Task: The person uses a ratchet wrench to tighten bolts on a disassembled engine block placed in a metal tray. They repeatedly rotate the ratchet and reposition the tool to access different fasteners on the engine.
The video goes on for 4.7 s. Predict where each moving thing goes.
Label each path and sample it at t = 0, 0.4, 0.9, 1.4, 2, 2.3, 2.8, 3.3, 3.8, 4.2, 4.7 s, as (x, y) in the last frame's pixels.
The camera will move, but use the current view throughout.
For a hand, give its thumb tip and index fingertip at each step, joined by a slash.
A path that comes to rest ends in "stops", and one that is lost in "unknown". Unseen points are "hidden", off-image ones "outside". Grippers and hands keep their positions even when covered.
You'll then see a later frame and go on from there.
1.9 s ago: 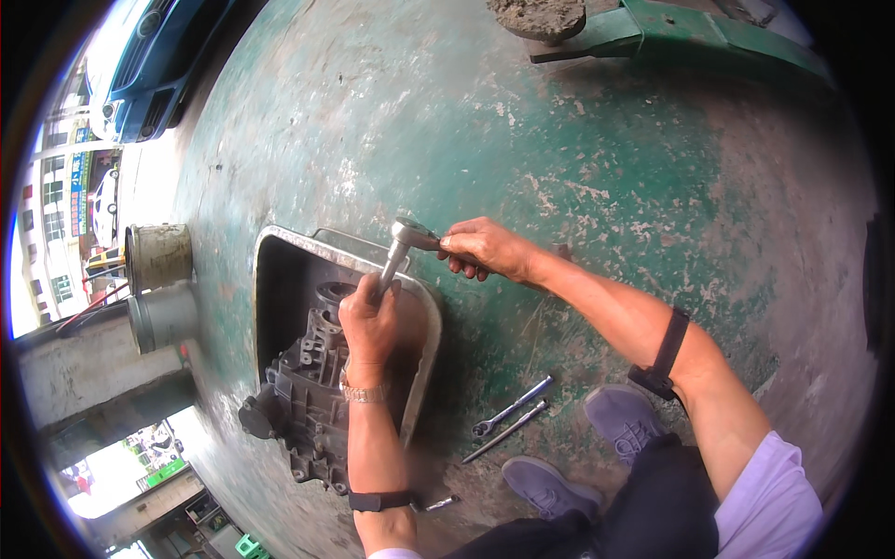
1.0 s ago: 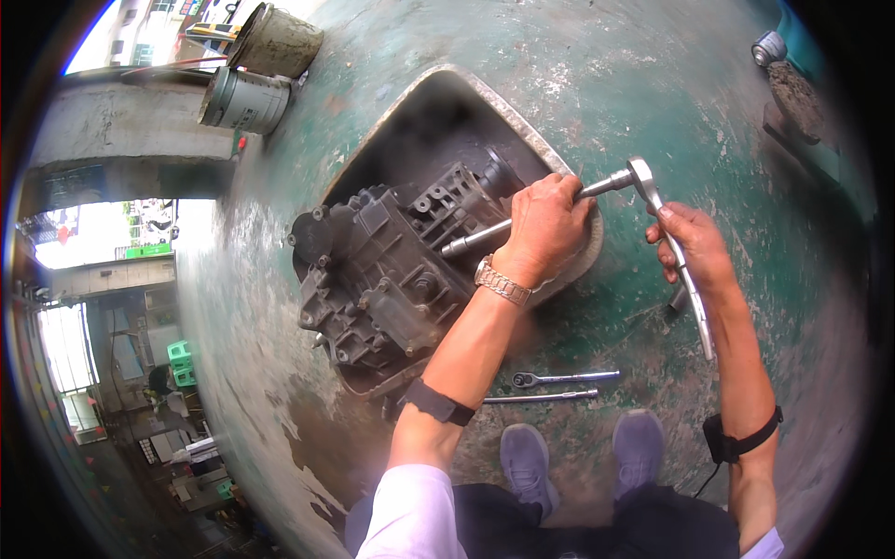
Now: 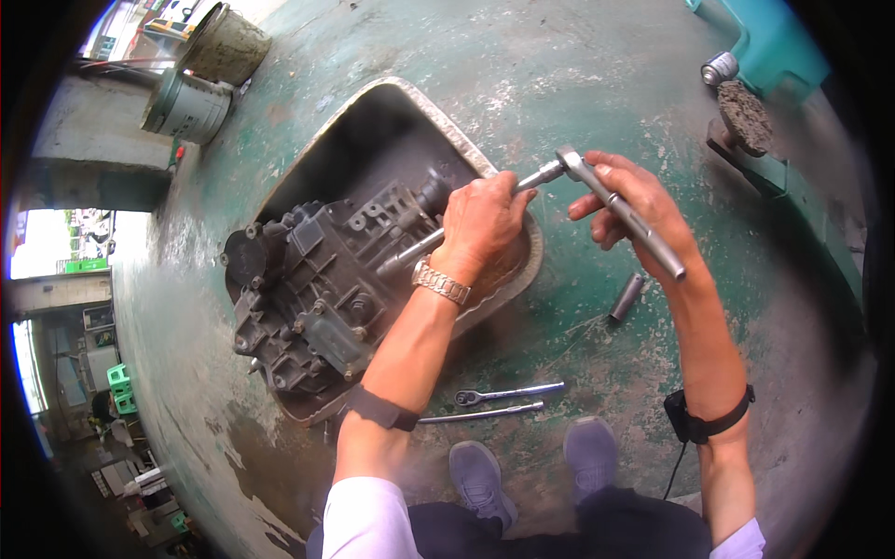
long steel ratchet wrench with extension bar and socket: (569, 164) (569, 161) (572, 172) (576, 177) (572, 170) (583, 176) (566, 169) (569, 172) (550, 142) (570, 185) (559, 163)
left hand: (531, 194)/(508, 199) (528, 193)/(503, 199) (528, 202)/(510, 202) (531, 208)/(513, 208) (530, 201)/(508, 205) (536, 206)/(514, 209) (539, 196)/(519, 198) (538, 199)/(519, 197) (527, 176)/(508, 177) (541, 204)/(522, 206) (538, 190)/(519, 194)
right hand: (606, 167)/(588, 164) (605, 185)/(585, 195) (598, 188)/(579, 201) (600, 194)/(579, 207) (597, 191)/(579, 204) (613, 205)/(596, 200) (609, 180)/(576, 135) (608, 254)/(610, 206) (678, 234)/(606, 196) (657, 253)/(621, 240) (559, 132)/(580, 174)

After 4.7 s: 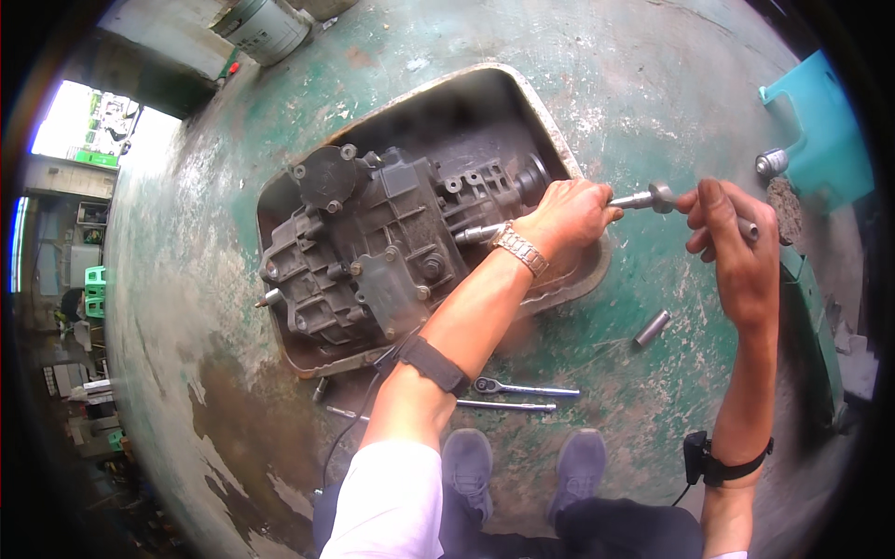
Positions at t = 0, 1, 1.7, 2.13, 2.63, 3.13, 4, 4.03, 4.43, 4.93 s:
long steel ratchet wrench with extension bar and socket: (659, 198) (654, 182) (651, 171) (656, 180) (650, 178) (656, 177) (660, 195) (661, 195) (663, 203) (659, 207)
left hand: (619, 214)/(598, 211) (574, 198)/(568, 191) (559, 199)/(549, 186) (562, 205)/(555, 192) (565, 201)/(560, 199) (568, 202)/(566, 193) (573, 211)/(572, 201) (573, 212)/(573, 201) (567, 226)/(562, 216) (566, 227)/(559, 217)
right hand: (702, 182)/(689, 214) (709, 175)/(682, 200) (720, 171)/(689, 188) (732, 212)/(694, 209) (731, 227)/(719, 202) (706, 233)/(698, 222) (696, 255)/(701, 253) (695, 257)/(702, 256) (693, 283)/(699, 272) (686, 317)/(684, 298)

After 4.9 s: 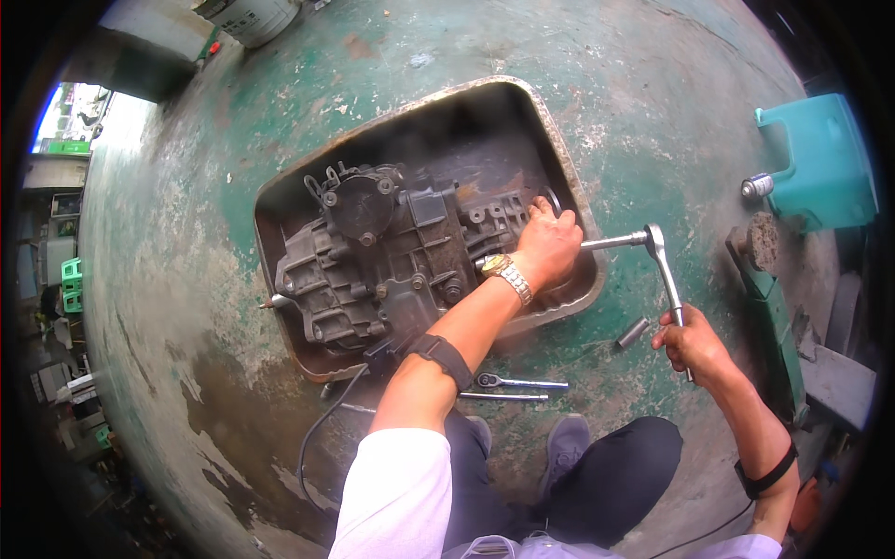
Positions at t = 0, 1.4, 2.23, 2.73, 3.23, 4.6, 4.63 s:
right hand: (666, 337)/(666, 320) (713, 377)/(695, 278) (706, 172)/(702, 220) (679, 132)/(670, 159) (710, 173)/(687, 176) (716, 222)/(696, 196) (712, 221)/(695, 197)

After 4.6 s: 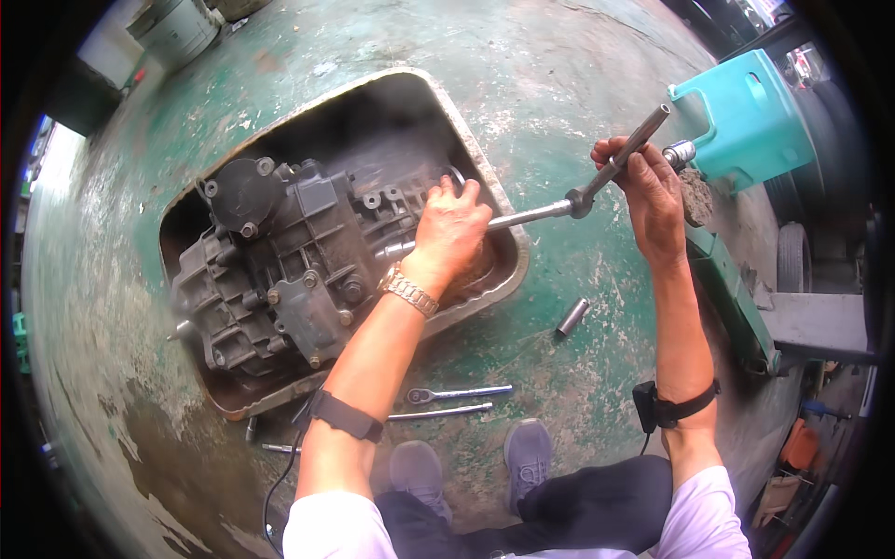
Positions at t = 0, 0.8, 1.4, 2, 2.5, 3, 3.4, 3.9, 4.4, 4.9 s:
long steel ratchet wrench with extension bar and socket: (579, 204) (577, 206) (568, 211) (572, 236) (583, 232) (577, 224) (571, 205) (568, 200) (576, 200) (576, 193)
right hand: (638, 158)/(613, 141) (624, 138)/(613, 136) (650, 185)/(630, 210) (633, 294)/(621, 265) (610, 360)/(607, 300) (572, 331)/(575, 298) (569, 305)/(569, 277) (575, 294)/(572, 270) (578, 294)/(578, 271) (593, 284)/(592, 266)

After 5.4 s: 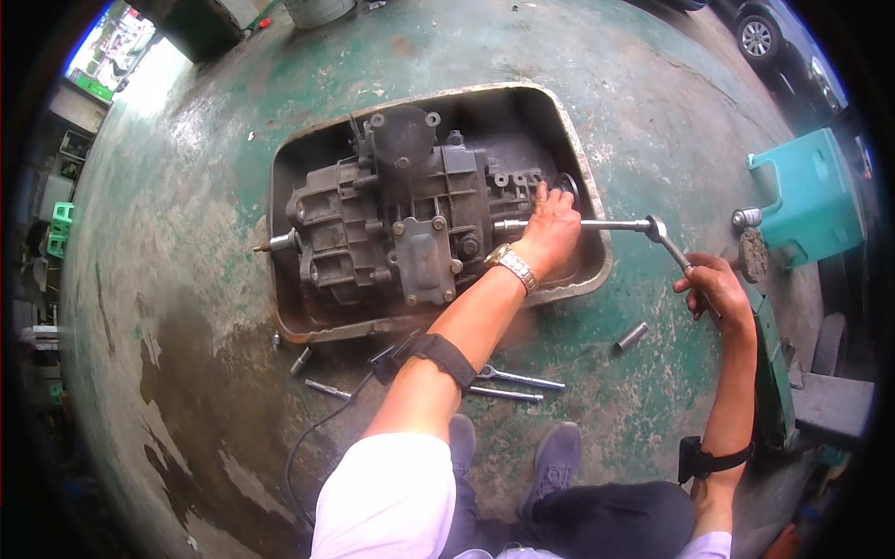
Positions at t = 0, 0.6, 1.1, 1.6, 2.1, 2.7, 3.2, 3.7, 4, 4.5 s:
long steel ratchet wrench with extension bar and socket: (654, 228) (650, 240) (643, 243) (646, 238) (657, 241) (654, 231) (663, 229) (650, 244) stops
right hand: (689, 272)/(684, 262) (635, 317)/(654, 295) (635, 315)/(644, 298) (647, 310)/(658, 289) (681, 298)/(672, 291) (710, 185)/(698, 204) (706, 198)/(699, 226) (691, 305)/(681, 285) (722, 305)/(687, 280) (663, 332)/(665, 303)

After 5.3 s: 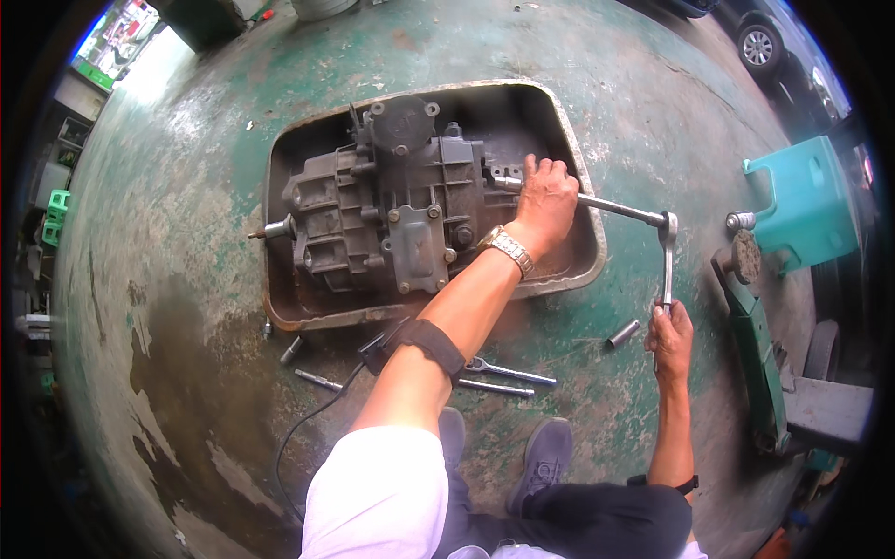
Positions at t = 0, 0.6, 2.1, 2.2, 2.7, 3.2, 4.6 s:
long steel ratchet wrench with extension bar and socket: (668, 224) (662, 203) (648, 191) (648, 189) (648, 196) (647, 205) (658, 247)
left hand: (562, 198)/(565, 192) (552, 193)/(557, 188) (569, 193)/(555, 184) (569, 194)/(555, 185) (567, 194)/(554, 186) (560, 198)/(558, 188) (558, 237)/(556, 229)
right hand: (656, 308)/(656, 304) (656, 286)/(656, 284) (717, 152)/(689, 161) (711, 138)/(691, 159) (705, 169)/(690, 186) (664, 281)/(668, 254) (647, 356)/(654, 313)

